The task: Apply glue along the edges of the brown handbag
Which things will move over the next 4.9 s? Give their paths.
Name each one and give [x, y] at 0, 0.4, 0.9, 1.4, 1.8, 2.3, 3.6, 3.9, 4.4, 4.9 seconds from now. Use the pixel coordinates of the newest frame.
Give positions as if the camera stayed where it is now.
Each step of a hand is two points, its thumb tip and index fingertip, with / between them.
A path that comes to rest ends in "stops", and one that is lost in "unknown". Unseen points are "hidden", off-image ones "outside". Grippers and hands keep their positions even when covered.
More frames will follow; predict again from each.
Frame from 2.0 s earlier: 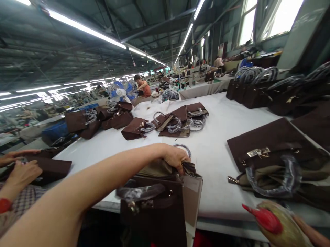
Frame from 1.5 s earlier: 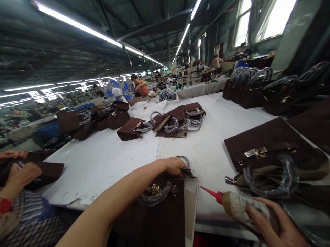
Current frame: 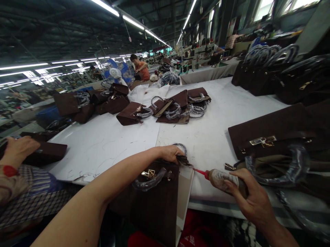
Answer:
glue bottle with red nozzle: [226, 182] [226, 184] [226, 189] [226, 191] [225, 201] [225, 204] [225, 213] [225, 214] [220, 238] [224, 218]
right hand: [229, 180]/[230, 175] [227, 181]/[229, 176] [229, 186]/[229, 184] [228, 189]/[228, 186] [228, 198]/[226, 195] [228, 206]/[227, 204] [229, 218]/[226, 213] [229, 221]/[225, 214] [228, 233]/[222, 224] [230, 224]/[225, 218]

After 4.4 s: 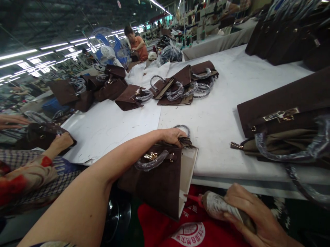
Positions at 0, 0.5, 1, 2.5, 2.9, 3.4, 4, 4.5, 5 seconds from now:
brown handbag with olive lining: [160, 176] [159, 175] [160, 176] [166, 154] stops
glue bottle with red nozzle: [223, 209] [228, 192] [222, 210] [230, 164] [231, 159] [233, 163] [233, 165] [231, 161] [230, 160]
left hand: [180, 148]/[185, 145] [180, 148]/[184, 145] [180, 148]/[184, 145] [171, 131]/[178, 132] [170, 135]/[177, 136] [172, 138]/[178, 142] stops
right hand: [231, 205]/[226, 197] [234, 197]/[229, 192] [230, 207]/[223, 201] [231, 158]/[232, 158] [235, 155]/[236, 154] [235, 157]/[236, 157] [235, 161]/[236, 160] [234, 158]/[235, 158] [234, 157]/[234, 157]

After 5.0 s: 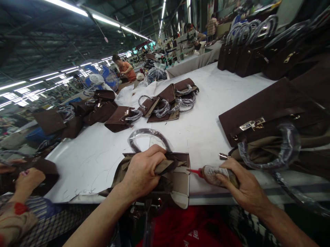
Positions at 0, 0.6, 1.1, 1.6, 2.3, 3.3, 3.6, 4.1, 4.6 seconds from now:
brown handbag with olive lining: [155, 182] [153, 184] [153, 184] [153, 185] [154, 187] [157, 209] [157, 208] [155, 210] [156, 211]
glue bottle with red nozzle: [218, 176] [221, 188] [222, 200] [223, 203] [223, 204] [224, 205] [226, 206] [225, 209] [226, 212]
left hand: [158, 163]/[167, 166] [159, 163]/[164, 166] [160, 163]/[165, 166] [159, 164]/[165, 166] [159, 168]/[165, 171] [136, 217]/[162, 196] [140, 212]/[163, 196] [137, 214]/[159, 198] [140, 212]/[161, 198]
right hand: [221, 172]/[221, 172] [226, 186]/[225, 185] [224, 191]/[223, 191] [225, 197]/[223, 196] [227, 202]/[225, 198] [225, 199]/[225, 198] [227, 202]/[226, 200] [227, 201]/[226, 201] [228, 208]/[227, 204]

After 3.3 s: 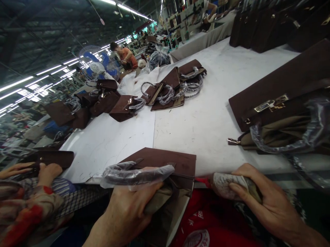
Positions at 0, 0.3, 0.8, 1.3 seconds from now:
glue bottle with red nozzle: [231, 187] [234, 188] [232, 190] [234, 193]
right hand: [233, 181]/[233, 181] [234, 184]/[234, 182] [234, 184]/[234, 183] [236, 190]/[235, 186]

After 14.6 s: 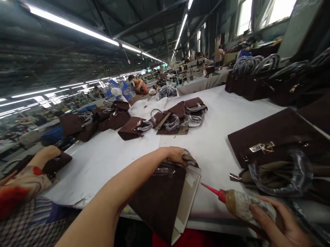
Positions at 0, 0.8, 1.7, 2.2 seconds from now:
glue bottle with red nozzle: [246, 208] [231, 196] [231, 199] [230, 207]
right hand: [253, 203]/[252, 199] [234, 195]/[236, 192] [235, 200]/[236, 198] [234, 201]/[234, 198]

